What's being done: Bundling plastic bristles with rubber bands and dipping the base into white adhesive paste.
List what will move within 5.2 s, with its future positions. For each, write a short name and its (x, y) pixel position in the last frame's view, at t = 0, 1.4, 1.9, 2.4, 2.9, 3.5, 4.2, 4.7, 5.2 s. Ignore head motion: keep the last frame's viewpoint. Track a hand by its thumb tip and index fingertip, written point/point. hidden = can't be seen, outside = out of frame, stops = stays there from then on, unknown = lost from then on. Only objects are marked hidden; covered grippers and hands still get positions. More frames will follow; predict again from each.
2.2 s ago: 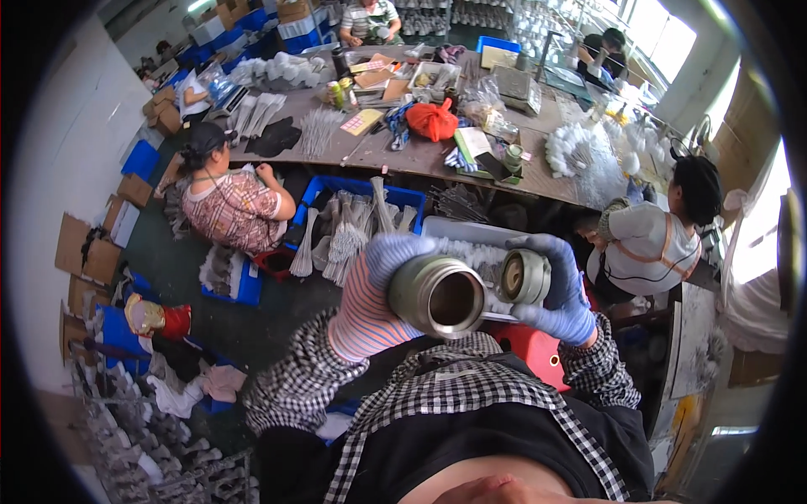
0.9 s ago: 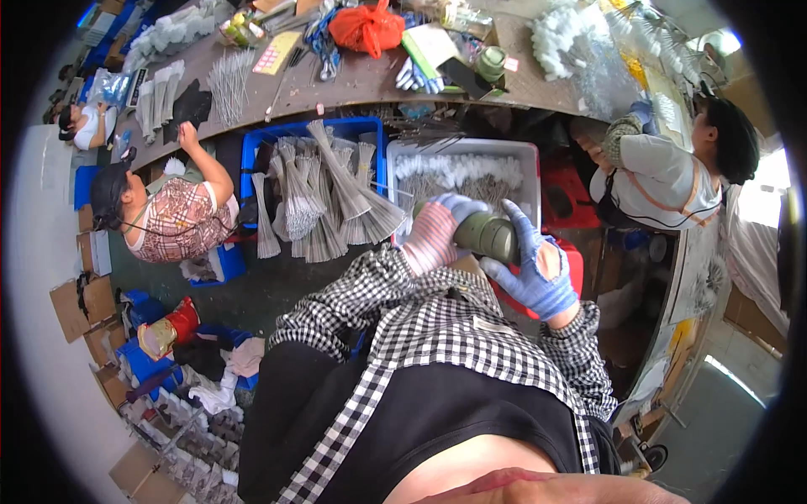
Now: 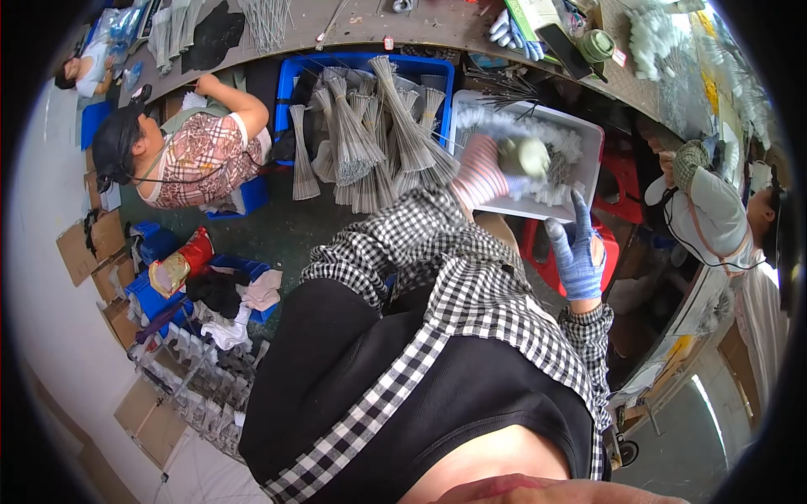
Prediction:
green thermos bottle: (514, 156) outside hidden hidden hidden hidden hidden hidden hidden
green thermos lid: (535, 157) (431, 14) hidden hidden hidden hidden hidden hidden hidden
white plastic bin of brushes: (527, 154) (527, 154) (560, 181) (583, 196) (591, 175) hidden hidden hidden hidden
left hand: (527, 149)/(528, 145) (451, 86)/(439, 66) (534, 203)/(537, 197) (557, 237)/(563, 235) (580, 225)/(582, 217) (659, 292)/(659, 291) (632, 322)/(632, 321) (639, 319)/(638, 316) (654, 327)/(653, 329)
right hand: (550, 222)/(578, 194) (536, 333)/(536, 332) (513, 352)/(508, 350) (504, 355)/(500, 354) (568, 353)/(564, 349) (617, 376)/(610, 374) (553, 348)/(548, 345) (577, 335)/(571, 332) (581, 335)/(575, 334)

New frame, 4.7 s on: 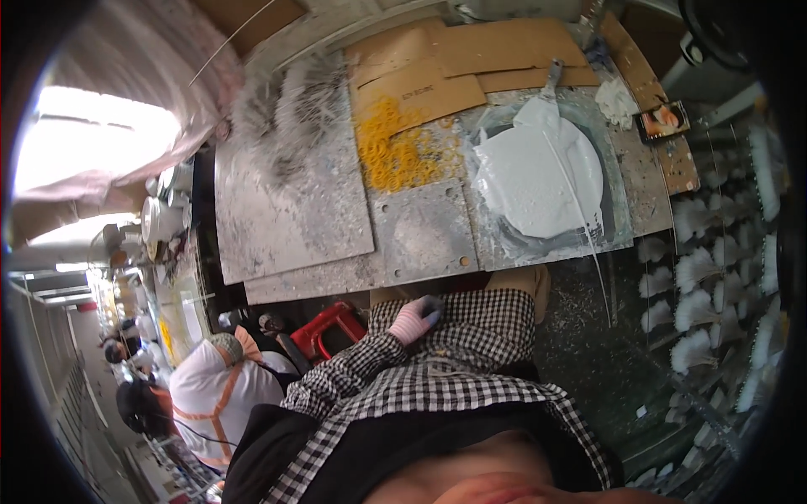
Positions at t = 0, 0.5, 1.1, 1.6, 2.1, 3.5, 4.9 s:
bundle of gray-white bristles: hidden hidden hidden hidden hidden (307, 145) (305, 190)
left hand: (439, 314)/(440, 305) (419, 309)/(427, 298) (304, 168)/(298, 147) (311, 119)/(299, 99) (299, 111)/(294, 103) (304, 155)/(314, 138) (284, 192)/(291, 177)
right hand: (540, 332)/(543, 332) (545, 311)/(551, 307) (523, 313)/(528, 304) (440, 277)/(441, 258) (362, 161)/(365, 148) (299, 131)/(301, 128) (385, 155)/(382, 145)

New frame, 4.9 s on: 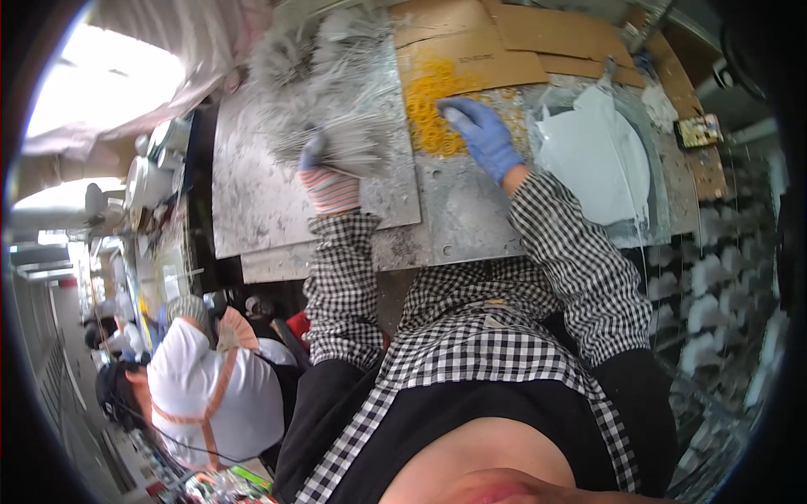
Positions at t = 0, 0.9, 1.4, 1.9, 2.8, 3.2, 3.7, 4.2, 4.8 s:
bundle of gray-white bristles: (335, 146) (352, 170) (430, 209) (456, 231) (492, 287) (482, 264) (490, 244) (478, 207) (452, 198)
left hand: (309, 146)/(318, 130) (327, 172)/(319, 151) (405, 201)/(406, 164) (444, 213)/(456, 181) (489, 285)/(518, 257) (480, 250)/(501, 220) (497, 225)/(508, 212) (483, 189)/(477, 175) (456, 173)/(457, 162)
right hand: (439, 114)/(432, 105) (436, 173)/(434, 146) (523, 146)/(499, 136) (509, 242)/(479, 217) (507, 161)/(494, 172) (491, 203)/(492, 193) (505, 201)/(501, 180) (481, 280)/(479, 265) (531, 279)/(531, 275)

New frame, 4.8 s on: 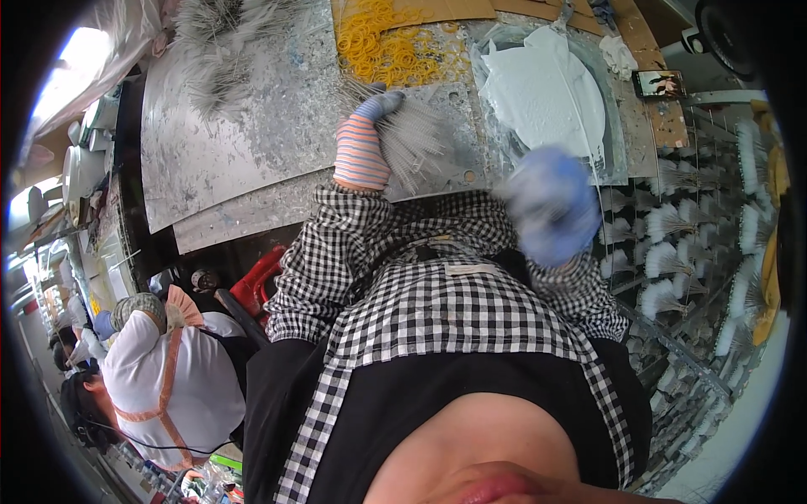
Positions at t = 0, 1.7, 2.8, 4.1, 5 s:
bundle of gray-white bristles: (397, 129) (421, 224) (424, 214) (427, 233) (416, 223)
left hand: (402, 100)/(404, 91) (407, 178)/(418, 165) (445, 204)/(451, 179) (447, 224)/(455, 194) (437, 215)/(440, 196)
right hand: (490, 211)/(490, 206) (400, 202)/(400, 144) (434, 171)/(426, 153) (437, 193)/(435, 174) (519, 97)/(514, 84)

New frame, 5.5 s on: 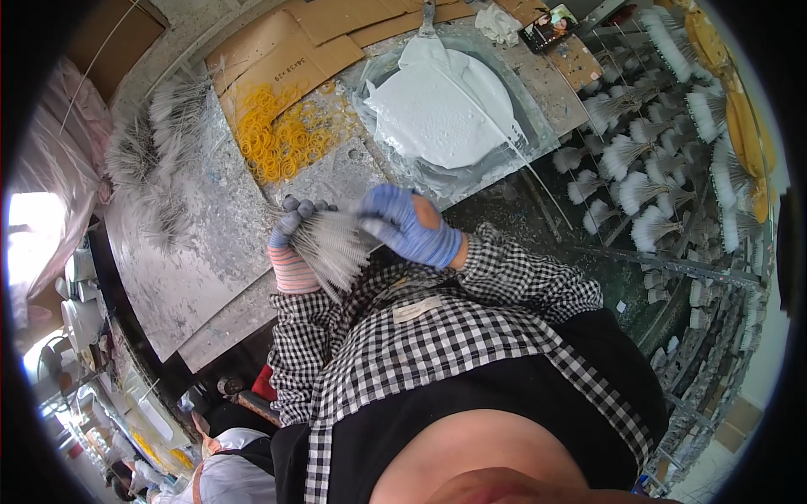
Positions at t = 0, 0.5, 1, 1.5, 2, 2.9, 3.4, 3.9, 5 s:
bundle of gray-white bristles: (323, 242) (324, 234) (330, 228) (275, 227) (368, 212) (312, 302) (355, 338) (313, 261) (331, 244)
left hand: (294, 218)/(297, 202) (286, 212)/(294, 201) (295, 207)/(302, 202) (289, 204)/(279, 198) (392, 213)/(369, 191) (307, 289)/(296, 273) (363, 334)/(355, 311) (306, 247)/(303, 216) (353, 246)/(342, 204)
right hand: (369, 226)/(359, 214) (375, 232)/(370, 218) (377, 234)/(364, 226) (433, 171)/(432, 160) (344, 215)/(307, 177) (302, 210)/(288, 212) (305, 212)/(288, 211) (377, 267)/(356, 267) (353, 246)/(326, 195)

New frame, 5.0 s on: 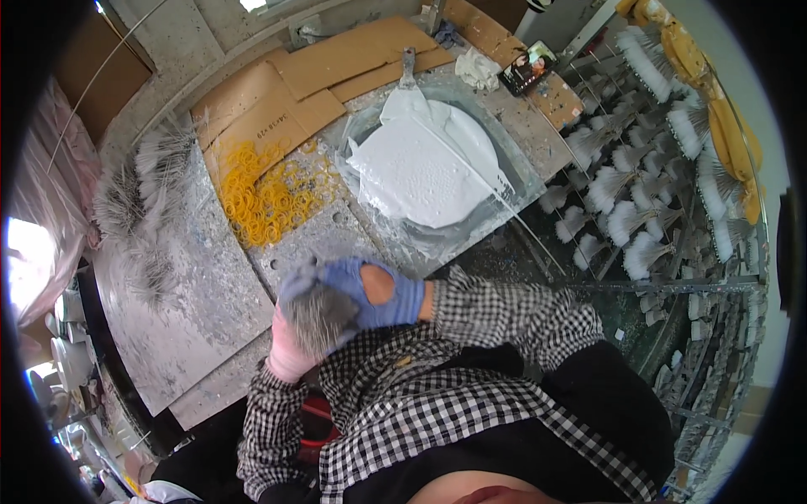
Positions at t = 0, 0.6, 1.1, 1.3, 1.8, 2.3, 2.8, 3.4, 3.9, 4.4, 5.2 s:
bundle of gray-white bristles: (318, 315) (344, 324) (349, 335) (347, 332) (356, 337) (359, 332) (366, 332) (370, 342) (369, 380) (322, 317) (325, 281)
left hand: (340, 316)/(327, 273) (351, 313)/(327, 273) (366, 338)/(335, 294) (363, 369)/(358, 346) (365, 369)/(363, 367) (365, 363)/(372, 347) (397, 369)/(397, 350) (391, 386)/(380, 349) (403, 411)/(388, 316) (340, 285)/(316, 261) (374, 242)/(355, 224)
right hand: (340, 315)/(310, 265) (354, 325)/(320, 281) (365, 349)/(334, 297) (380, 381)/(360, 330) (379, 369)/(372, 339) (372, 373)/(369, 325) (377, 388)/(364, 342) (386, 380)/(375, 361) (386, 401)/(336, 370) (320, 324)/(308, 259) (321, 403)/(286, 371)

